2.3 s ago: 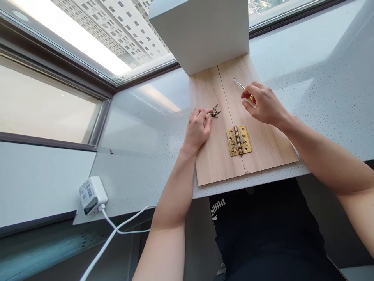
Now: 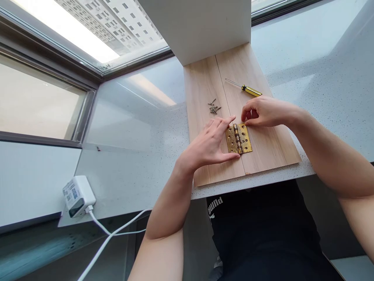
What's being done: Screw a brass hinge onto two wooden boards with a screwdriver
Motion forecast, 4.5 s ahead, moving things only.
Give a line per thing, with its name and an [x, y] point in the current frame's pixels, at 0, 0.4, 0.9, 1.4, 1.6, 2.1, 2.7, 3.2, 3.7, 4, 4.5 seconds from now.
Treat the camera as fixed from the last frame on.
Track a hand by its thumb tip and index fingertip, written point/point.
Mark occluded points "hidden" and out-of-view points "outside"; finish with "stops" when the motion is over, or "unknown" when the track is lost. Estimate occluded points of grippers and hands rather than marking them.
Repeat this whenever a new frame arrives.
left hand: [239, 156]/[239, 118] [238, 155]/[239, 119] [238, 154]/[237, 119] [238, 154]/[237, 119] [239, 154]/[237, 118] [239, 154]/[238, 118] [239, 154]/[239, 118] [239, 154]/[238, 119] [216, 118]/[217, 110] [212, 115]/[216, 107] [213, 114]/[216, 115]
right hand: [246, 124]/[245, 125] [246, 124]/[245, 126] [246, 123]/[245, 126] [246, 123]/[245, 126] [246, 123]/[245, 126] [246, 123]/[244, 126] [246, 123]/[245, 126] [246, 124]/[245, 126] [245, 102]/[245, 106] [248, 96]/[249, 88] [253, 90]/[254, 85]

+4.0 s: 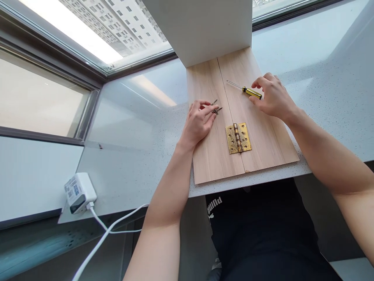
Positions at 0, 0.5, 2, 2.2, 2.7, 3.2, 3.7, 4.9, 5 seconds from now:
yellow and black screwdriver: [247, 91] [249, 87] [232, 102] [232, 102] [232, 102] [232, 102] [232, 102] [244, 97] [244, 92]
left hand: [215, 114]/[218, 107] [215, 113]/[218, 114] [221, 150]/[227, 129] [222, 149]/[226, 130] [223, 147]/[226, 132] [224, 147]/[226, 133] [224, 147]/[226, 133] [213, 117]/[213, 113] [212, 114]/[212, 113]
right hand: [249, 97]/[249, 90] [253, 92]/[254, 87] [233, 133]/[232, 123] [232, 133]/[233, 127] [230, 132]/[232, 129] [230, 132]/[233, 130] [230, 133]/[232, 129] [246, 103]/[253, 98] [245, 99]/[254, 92]

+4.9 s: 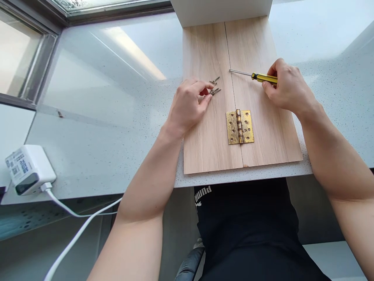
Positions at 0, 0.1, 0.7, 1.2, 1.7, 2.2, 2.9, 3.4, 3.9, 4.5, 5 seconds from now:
yellow and black screwdriver: [258, 77] [259, 70] [277, 37] [277, 37] [277, 37] [274, 39] [296, 12] [253, 16] [237, 45] [225, 64] [222, 64]
left hand: [215, 97]/[216, 91] [214, 93]/[215, 91] [227, 104]/[235, 106] [226, 107]/[233, 102] [231, 113]/[237, 108] [230, 115]/[238, 105] [230, 115]/[235, 101] stops
right hand: [258, 86]/[270, 81] [259, 80]/[273, 72] [279, 41]/[292, 37] [283, 44]/[290, 40] [279, 44]/[295, 40] [278, 44]/[292, 41] [315, 25]/[311, 8] [253, 13]/outside unknown

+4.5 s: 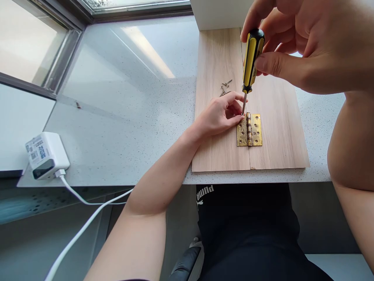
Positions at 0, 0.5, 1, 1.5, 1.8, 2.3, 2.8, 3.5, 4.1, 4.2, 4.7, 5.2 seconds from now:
yellow and black screwdriver: [250, 72] [248, 72] [251, 69] [252, 77] [251, 75] [253, 77] [246, 81] [247, 79] [248, 82] stops
left hand: [241, 119]/[247, 105] [241, 118]/[247, 106] [242, 118]/[248, 108] [243, 118]/[248, 110] [243, 118]/[247, 112] [240, 119]/[248, 108] [251, 108]/[245, 106] stops
right hand: [260, 60]/[236, 33] [269, 48]/[230, 32] [244, 59]/[239, 45] [243, 56]/[260, 66] [246, 56]/[239, 49] [239, 52]/[239, 61] [253, 35]/[225, 50] [254, 47]/[254, 79] [234, 58]/[238, 59] [241, 54]/[232, 48] [242, 59]/[239, 63] [250, 51]/[235, 53]

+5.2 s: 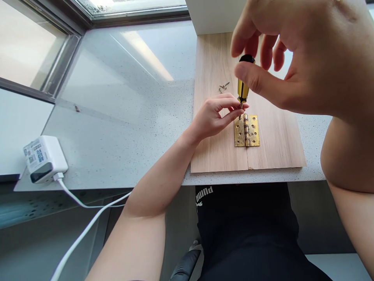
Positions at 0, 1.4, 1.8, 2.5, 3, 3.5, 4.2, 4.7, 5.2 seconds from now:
yellow and black screwdriver: [244, 87] [244, 91] [246, 91] [237, 90] [245, 90] [244, 91] [241, 91] [236, 90] [239, 86]
left hand: [247, 112]/[246, 111] [248, 114]/[247, 111] [249, 115]/[249, 115] [241, 112]/[246, 97] [241, 113]/[246, 93] [240, 110]/[248, 97] [240, 109]/[248, 97] [240, 109]/[250, 98] [241, 111]/[248, 105]
right hand: [243, 58]/[231, 59] [235, 70]/[242, 66] [219, 77]/[237, 63] [231, 70]/[228, 76] [219, 84]/[232, 65] [217, 87]/[241, 84] [220, 87]/[236, 81] [241, 73]/[222, 77] [217, 80]/[226, 59]

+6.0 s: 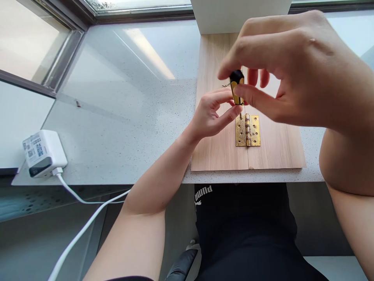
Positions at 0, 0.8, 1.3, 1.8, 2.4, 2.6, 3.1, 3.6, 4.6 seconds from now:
left hand: [241, 110]/[250, 102] [241, 112]/[250, 104] [240, 112]/[249, 106] [239, 113]/[243, 104] [239, 114]/[246, 104] [239, 115]/[248, 106] [239, 113]/[247, 104] [242, 110]/[250, 107] [237, 114]/[243, 108]
right hand: [233, 84]/[220, 82] [231, 84]/[227, 91] [232, 85]/[217, 79] [209, 95]/[229, 80] [213, 95]/[229, 83] [223, 89]/[219, 77] [213, 97]/[228, 86] [233, 84]/[227, 91] [217, 97]/[218, 83]

